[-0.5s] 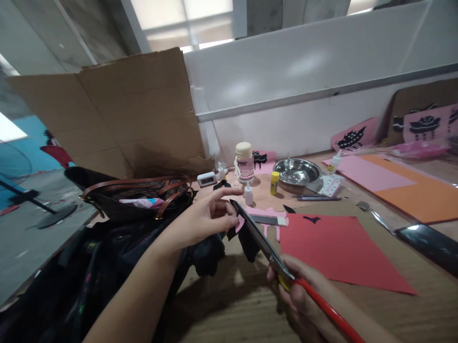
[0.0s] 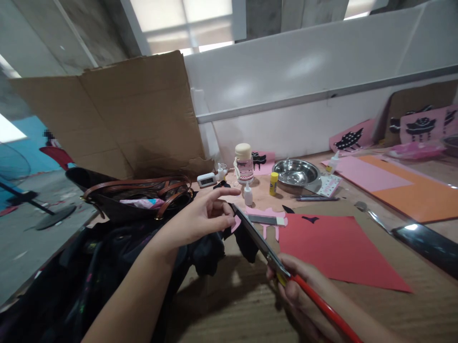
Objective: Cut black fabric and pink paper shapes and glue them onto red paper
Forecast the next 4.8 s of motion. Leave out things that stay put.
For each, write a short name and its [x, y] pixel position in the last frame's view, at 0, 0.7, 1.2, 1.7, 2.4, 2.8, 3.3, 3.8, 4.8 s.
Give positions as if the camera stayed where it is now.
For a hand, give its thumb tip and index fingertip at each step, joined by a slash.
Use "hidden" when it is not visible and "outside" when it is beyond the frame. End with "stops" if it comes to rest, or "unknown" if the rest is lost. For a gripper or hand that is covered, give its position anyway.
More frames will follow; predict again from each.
large scissors with red and yellow handles: [279, 267] [357, 185] [429, 104] [324, 145] [301, 162] [291, 175] [293, 173] [292, 175] [290, 179]
small black fabric piece with pink paper template: [235, 224] [281, 200] [319, 152] [295, 165] [251, 122] [237, 121] [237, 121] [235, 121] [231, 121]
left hand: [239, 220]/[243, 196] [284, 193]/[275, 156] [321, 149]/[295, 142] [301, 165]/[291, 164] [251, 118]/[251, 127] [232, 118]/[229, 129] [235, 120]/[232, 132] [231, 120]/[228, 133] [227, 118]/[221, 133]
right hand: [283, 283]/[270, 281] [318, 222]/[298, 190] [335, 147]/[346, 114] [297, 169]/[301, 147] [302, 171]/[265, 167] [291, 194]/[261, 176] [306, 188]/[269, 189] unknown

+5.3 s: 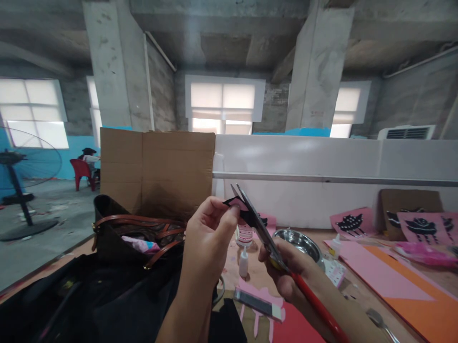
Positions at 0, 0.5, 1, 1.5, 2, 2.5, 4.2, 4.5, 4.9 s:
left hand: [239, 205]/[231, 212] [236, 204]/[228, 213] [234, 204]/[227, 212] [234, 204]/[228, 212] [234, 203]/[227, 212] [234, 202]/[227, 212] [230, 202]/[222, 209] [241, 208]/[234, 214] [245, 209]/[235, 217]
right hand: [265, 279]/[263, 272] [257, 282]/[264, 270] [266, 286]/[267, 276] [271, 285]/[263, 273] [267, 281]/[264, 273] [268, 278]/[263, 273] [276, 281]/[264, 271] [266, 278]/[261, 265] [267, 269]/[257, 265]

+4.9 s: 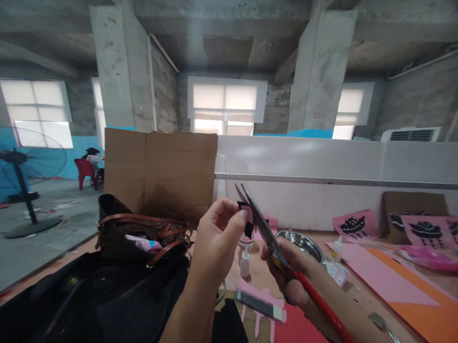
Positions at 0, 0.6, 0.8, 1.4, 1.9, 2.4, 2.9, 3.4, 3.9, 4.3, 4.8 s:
large scissors with red and yellow handles: [283, 261] [283, 260] [283, 260] [284, 260] [284, 257] [332, 234] [331, 235] [357, 237] [288, 264] stops
small black fabric piece with pink paper template: [246, 214] [246, 215] [247, 215] [246, 215] [245, 215] [282, 244] [289, 243] [281, 234] [251, 214] [248, 217] [248, 219]
left hand: [248, 210]/[238, 217] [247, 211]/[238, 217] [247, 211]/[239, 217] [246, 210]/[237, 218] [247, 210]/[238, 218] [284, 244]/[289, 243] [298, 255]/[293, 241] [295, 239]/[291, 243] [260, 213]/[260, 224] [254, 217]/[260, 225] [254, 218]/[257, 227]
right hand: [269, 270]/[259, 265] [275, 285]/[264, 264] [274, 280]/[264, 263] [262, 277]/[263, 262] [275, 274]/[264, 259] [300, 244]/[301, 231] [296, 244]/[300, 231] [316, 245]/[314, 230] [286, 283]/[262, 259] [297, 295]/[264, 266] [282, 290]/[264, 265]

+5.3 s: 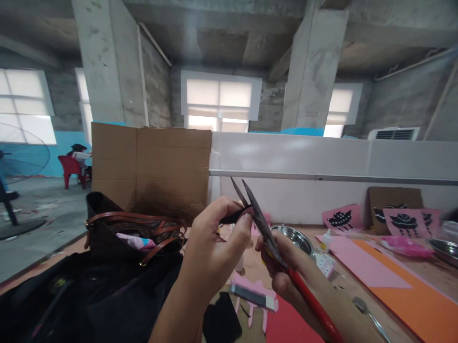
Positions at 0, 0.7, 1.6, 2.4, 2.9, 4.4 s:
large scissors with red and yellow handles: [277, 257] [277, 257] [278, 257] [279, 258] [278, 258] [316, 232]
small black fabric piece with pink paper template: [241, 213] [241, 214] [241, 215] [239, 215] [238, 214] [281, 230]
left hand: [247, 213]/[249, 225] [249, 213]/[253, 224] [250, 210]/[256, 226] [247, 210]/[251, 227] [247, 209]/[250, 223] [278, 239]/[280, 243]
right hand: [270, 279]/[257, 255] [270, 273]/[258, 257] [274, 273]/[256, 256] [274, 276]/[258, 262] [267, 275]/[260, 265] [279, 243]/[288, 230]

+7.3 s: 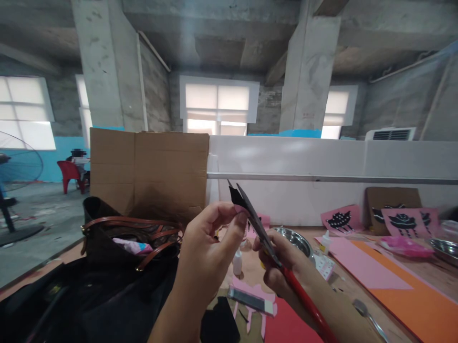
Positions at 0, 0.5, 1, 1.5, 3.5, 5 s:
left hand: [247, 212]/[246, 218] [243, 212]/[242, 221] [243, 210]/[242, 219] [242, 211]/[239, 221] [238, 215]/[241, 227] [240, 213]/[242, 223]
right hand: [264, 269]/[254, 255] [263, 270]/[255, 257] [261, 270]/[252, 258] [260, 273]/[255, 260] [270, 276]/[255, 259] [264, 278]/[258, 263]

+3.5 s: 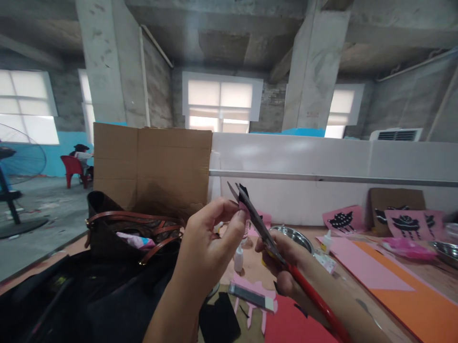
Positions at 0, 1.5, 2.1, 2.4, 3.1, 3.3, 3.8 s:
right hand: [275, 274]/[258, 256] [269, 275]/[261, 261] [257, 271]/[261, 262] [266, 273]/[259, 261] unknown

